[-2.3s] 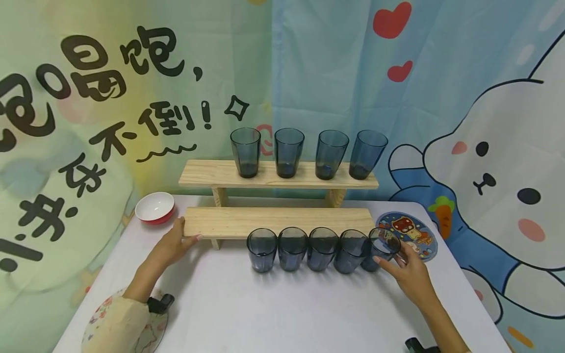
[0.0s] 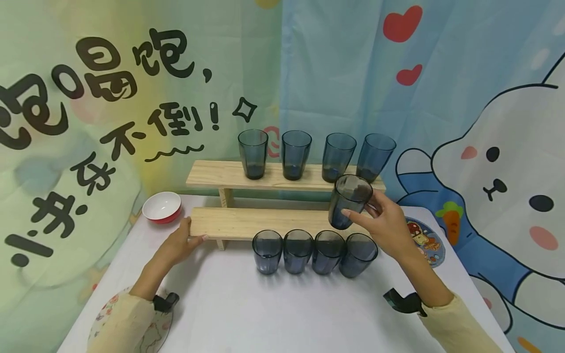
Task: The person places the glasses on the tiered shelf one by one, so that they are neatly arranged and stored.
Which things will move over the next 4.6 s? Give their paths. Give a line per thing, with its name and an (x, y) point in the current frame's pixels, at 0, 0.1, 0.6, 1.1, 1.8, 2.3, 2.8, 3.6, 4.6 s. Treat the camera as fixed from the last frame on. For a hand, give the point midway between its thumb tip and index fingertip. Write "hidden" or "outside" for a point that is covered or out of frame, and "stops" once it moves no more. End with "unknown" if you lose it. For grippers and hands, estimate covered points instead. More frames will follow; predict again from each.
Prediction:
dark blue drinking glass: (349, 202) (339, 199) (279, 189) (234, 177) (208, 156) stops
right hand: (354, 199) (345, 195) (287, 184) (243, 172) (221, 154) (218, 149) (222, 146) (235, 172) (373, 238)

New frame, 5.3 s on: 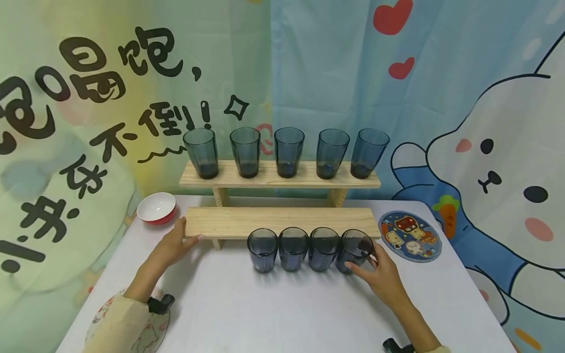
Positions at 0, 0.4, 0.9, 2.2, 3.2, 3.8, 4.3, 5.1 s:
dark blue drinking glass: (354, 251) (357, 252) (370, 234) (370, 206) stops
right hand: (358, 249) (360, 248) (375, 231) (376, 204) (380, 226) (337, 245) (329, 246) (330, 244)

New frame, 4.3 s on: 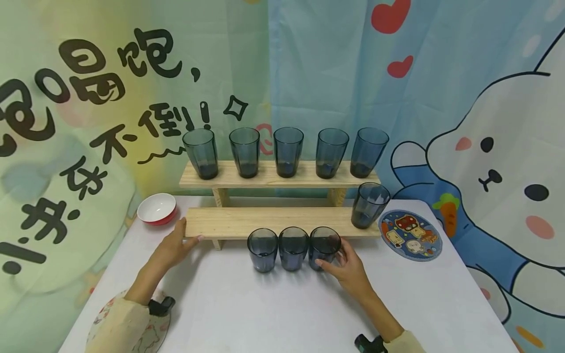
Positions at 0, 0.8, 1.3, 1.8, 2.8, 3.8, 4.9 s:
dark blue drinking glass: (324, 249) (326, 246) (333, 225) (329, 208) stops
right hand: (329, 245) (330, 244) (338, 224) (336, 205) (333, 202) (317, 238) (299, 245)

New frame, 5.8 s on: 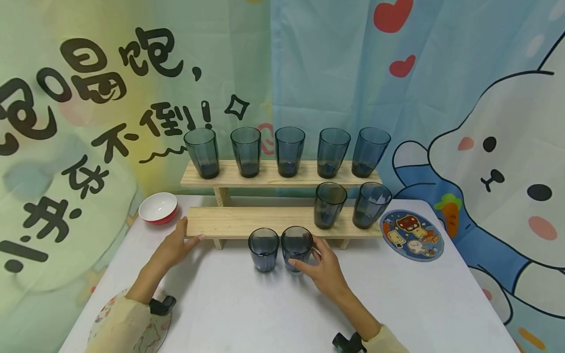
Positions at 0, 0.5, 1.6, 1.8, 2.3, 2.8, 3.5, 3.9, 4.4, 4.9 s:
dark blue drinking glass: (297, 249) (296, 232) (287, 208) stops
right hand: (303, 244) (303, 227) (294, 202) (293, 202) (298, 205) (292, 235) (273, 245) (272, 244) (271, 245) (263, 240)

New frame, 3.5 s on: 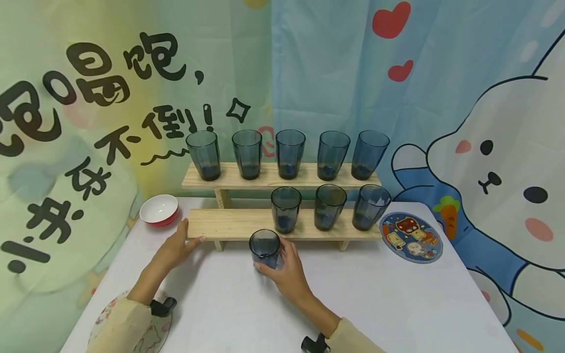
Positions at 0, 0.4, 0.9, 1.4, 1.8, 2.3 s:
dark blue drinking glass: (265, 251) (265, 251) (264, 251) (255, 247) (246, 232) hidden
right hand: (273, 247) (272, 246) (272, 246) (263, 242) (253, 227) unknown

